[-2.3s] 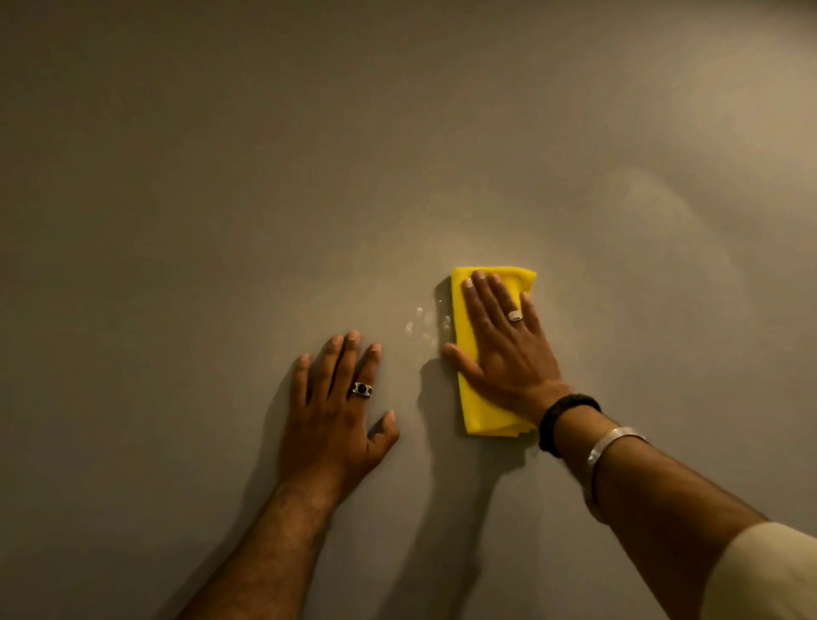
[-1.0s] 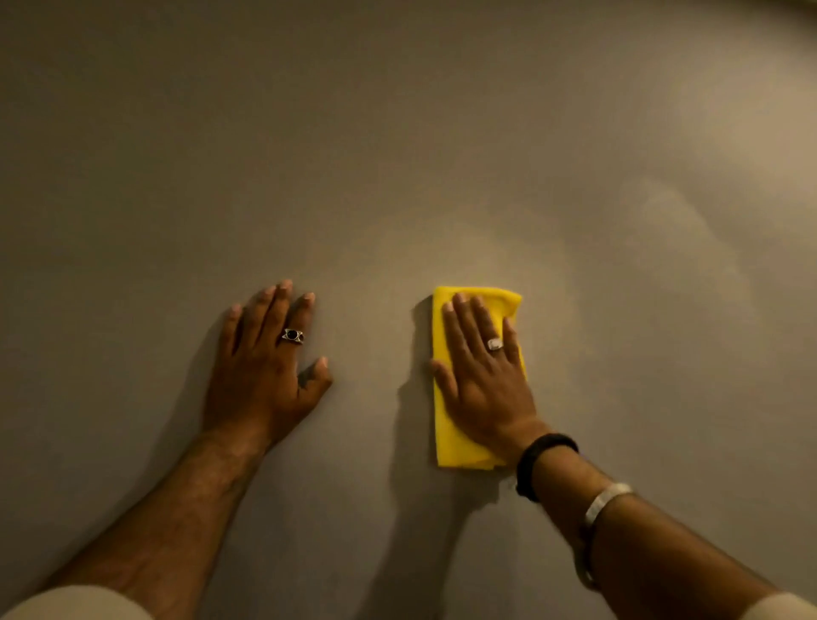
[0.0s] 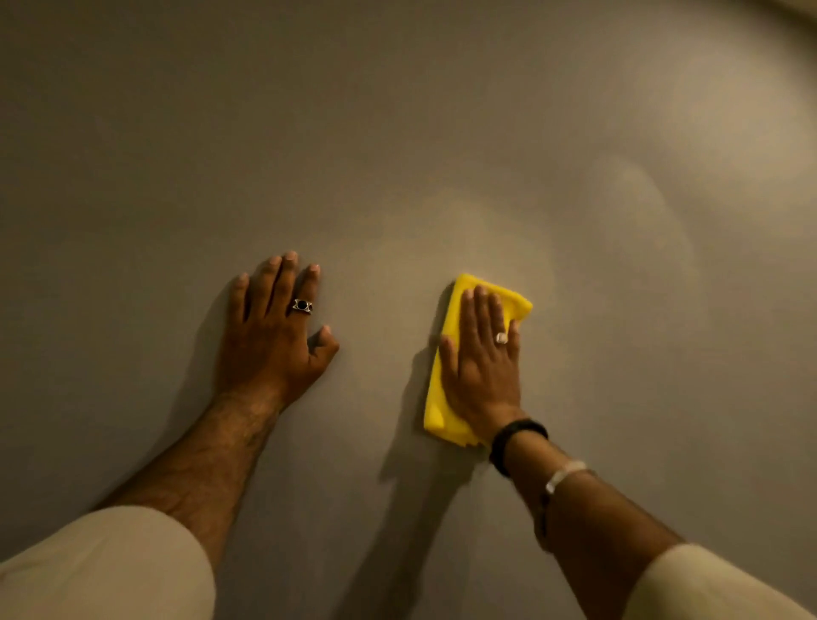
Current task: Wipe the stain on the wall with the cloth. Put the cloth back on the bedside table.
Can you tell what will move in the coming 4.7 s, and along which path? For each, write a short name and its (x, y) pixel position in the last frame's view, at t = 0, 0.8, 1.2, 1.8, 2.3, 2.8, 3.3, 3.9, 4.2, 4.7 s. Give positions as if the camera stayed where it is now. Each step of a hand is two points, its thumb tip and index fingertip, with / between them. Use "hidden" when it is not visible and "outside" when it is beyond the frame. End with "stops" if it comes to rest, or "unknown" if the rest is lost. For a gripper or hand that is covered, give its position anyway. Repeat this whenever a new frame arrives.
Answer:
folded yellow cloth: (474, 360) (416, 377) (507, 349) (529, 295) (445, 397) (438, 310) (485, 386) outside outside outside
left hand: (322, 330)/(307, 268) (319, 333)/(307, 270) (322, 332)/(308, 272) (320, 334)/(308, 271) (319, 337)/(308, 276) (322, 329)/(309, 275) (452, 433)/(421, 423) outside/(535, 607) outside unknown
right hand: (441, 328)/(469, 288) (378, 373)/(400, 322) (464, 320)/(496, 284) (492, 257)/(524, 232) (397, 397)/(397, 343) (398, 290)/(431, 248) (500, 359)/(478, 324) outside outside outside

